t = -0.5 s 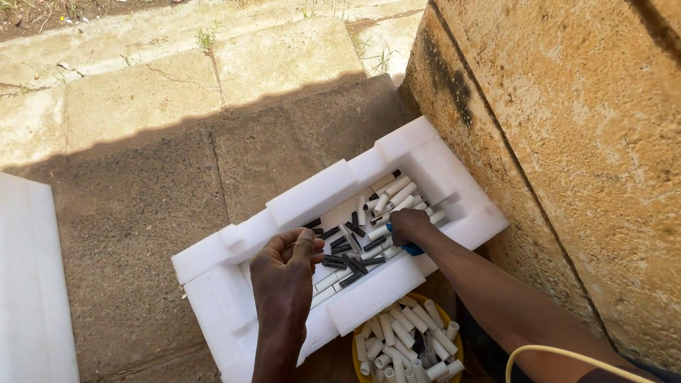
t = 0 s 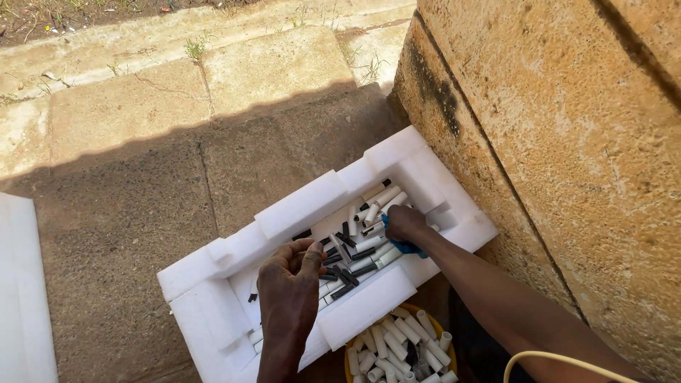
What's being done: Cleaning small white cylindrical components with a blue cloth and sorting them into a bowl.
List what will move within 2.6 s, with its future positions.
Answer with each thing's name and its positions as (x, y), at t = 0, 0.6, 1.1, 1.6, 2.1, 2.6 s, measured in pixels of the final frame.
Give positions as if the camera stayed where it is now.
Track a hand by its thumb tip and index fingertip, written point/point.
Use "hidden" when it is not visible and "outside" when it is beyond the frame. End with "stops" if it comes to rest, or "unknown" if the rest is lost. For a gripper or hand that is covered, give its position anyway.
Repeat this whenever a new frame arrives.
blue cloth: (408, 245) (423, 243) (425, 245) (418, 218) (402, 258) (402, 247)
white cylindrical tube: hidden hidden hidden (383, 182) (399, 194) (402, 180)
white cylindrical tube: hidden hidden hidden (398, 227) (364, 247) (319, 230)
left hand: (318, 243)/(321, 242) (318, 246)/(317, 244) (325, 250)/(322, 245) (353, 253)/(357, 249) (375, 263)/(377, 261) (329, 238)/(332, 232)
right hand: (391, 236)/(394, 228) (411, 253)/(414, 236) (416, 249)/(419, 239) (369, 199)/(373, 200) (374, 203)/(371, 205) (371, 188)/(362, 198)

